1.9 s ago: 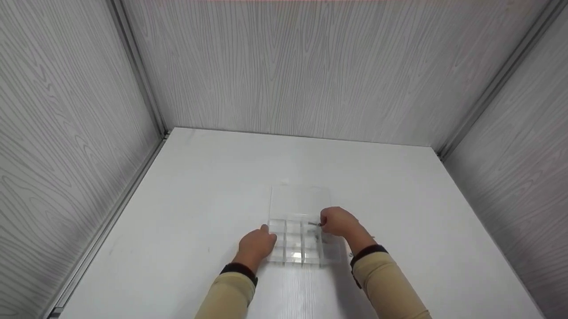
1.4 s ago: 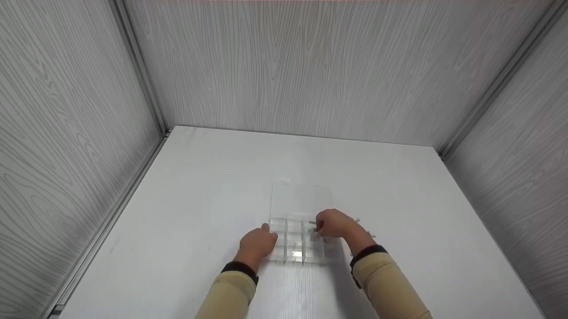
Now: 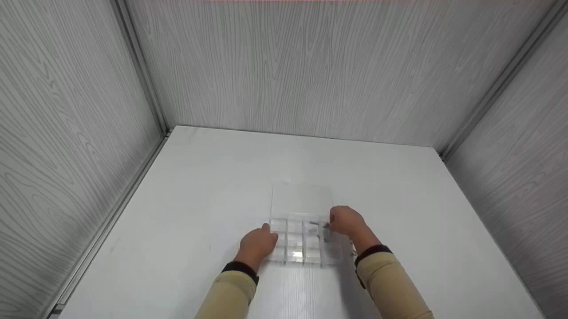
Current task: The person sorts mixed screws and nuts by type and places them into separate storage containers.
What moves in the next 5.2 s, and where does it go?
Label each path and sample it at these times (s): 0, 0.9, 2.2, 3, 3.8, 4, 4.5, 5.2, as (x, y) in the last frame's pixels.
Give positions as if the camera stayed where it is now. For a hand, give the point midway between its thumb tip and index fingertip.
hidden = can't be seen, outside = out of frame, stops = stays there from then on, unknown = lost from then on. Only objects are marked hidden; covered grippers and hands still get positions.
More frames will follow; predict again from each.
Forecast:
right hand: (328, 222) (326, 221) (350, 229) (349, 229) (325, 227) (322, 228) (319, 229) (344, 225)

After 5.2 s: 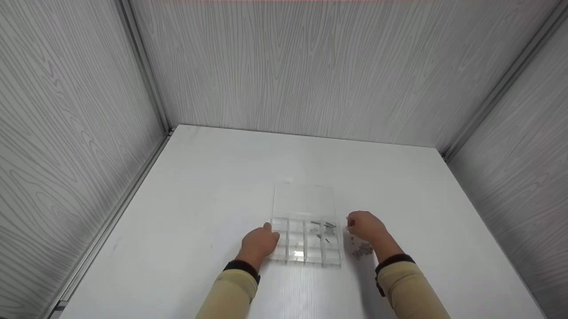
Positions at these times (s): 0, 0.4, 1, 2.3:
right hand: (346, 225) (356, 230) (355, 233) (318, 240)

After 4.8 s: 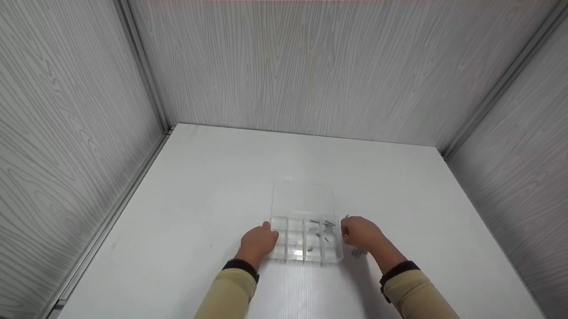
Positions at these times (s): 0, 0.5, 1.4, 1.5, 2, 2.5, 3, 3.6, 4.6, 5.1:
metal hex nut: (345, 236) (336, 246) (330, 254) stops
metal hex nut: hidden hidden hidden hidden (353, 246) (346, 243) (341, 247) (332, 250) stops
metal hex nut: hidden hidden hidden hidden hidden hidden hidden hidden (360, 249) (349, 243)
right hand: (341, 233) (333, 243) (348, 243) (349, 245) (351, 246) (343, 243) (337, 244) (350, 243) (358, 246) (345, 240)

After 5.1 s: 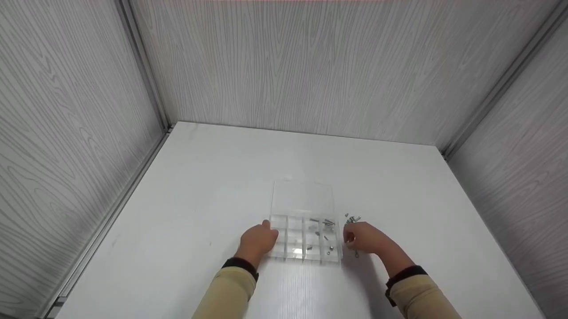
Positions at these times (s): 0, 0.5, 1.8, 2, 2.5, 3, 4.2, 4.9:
metal hex nut: (348, 242) (339, 247) (332, 252) (332, 252) hidden hidden hidden hidden
small metal screw: hidden hidden (354, 243) (352, 235) (326, 230) (321, 230) hidden hidden
right hand: (343, 239) (336, 242) (352, 242) (349, 235) (326, 226) (320, 227) (354, 248) (353, 247)

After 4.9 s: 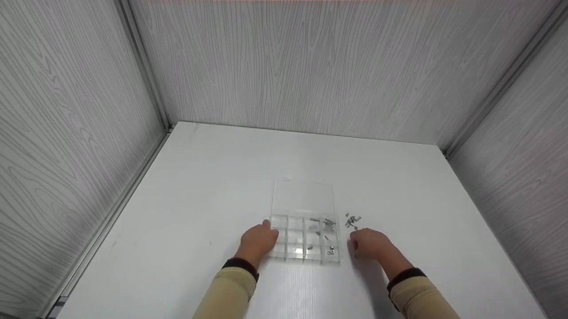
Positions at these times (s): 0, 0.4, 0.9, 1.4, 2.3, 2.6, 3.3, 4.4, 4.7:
metal hex nut: hidden (355, 245) (352, 237) (340, 244) (337, 249) (337, 249) (337, 249) hidden hidden
metal hex nut: hidden hidden (356, 256) hidden hidden hidden (352, 252) (341, 244) (340, 244)
right hand: (353, 247) (352, 245) (348, 236) (337, 241) (354, 249) (355, 252) (351, 250) (339, 242) (338, 242)

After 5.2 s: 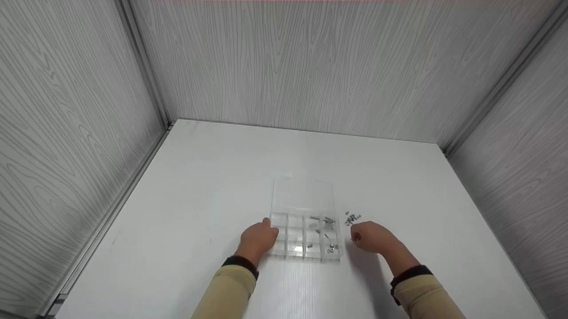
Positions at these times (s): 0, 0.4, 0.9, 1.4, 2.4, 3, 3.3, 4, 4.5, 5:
small metal nut: hidden hidden (360, 243) (349, 238) hidden hidden hidden hidden hidden hidden
small metal nut: hidden hidden hidden hidden hidden hidden (357, 241) (340, 242) (342, 242) hidden
right hand: (352, 238) (359, 240) (358, 241) (346, 236) (350, 233) (354, 238) (353, 238) (336, 241) (338, 238) (358, 235)

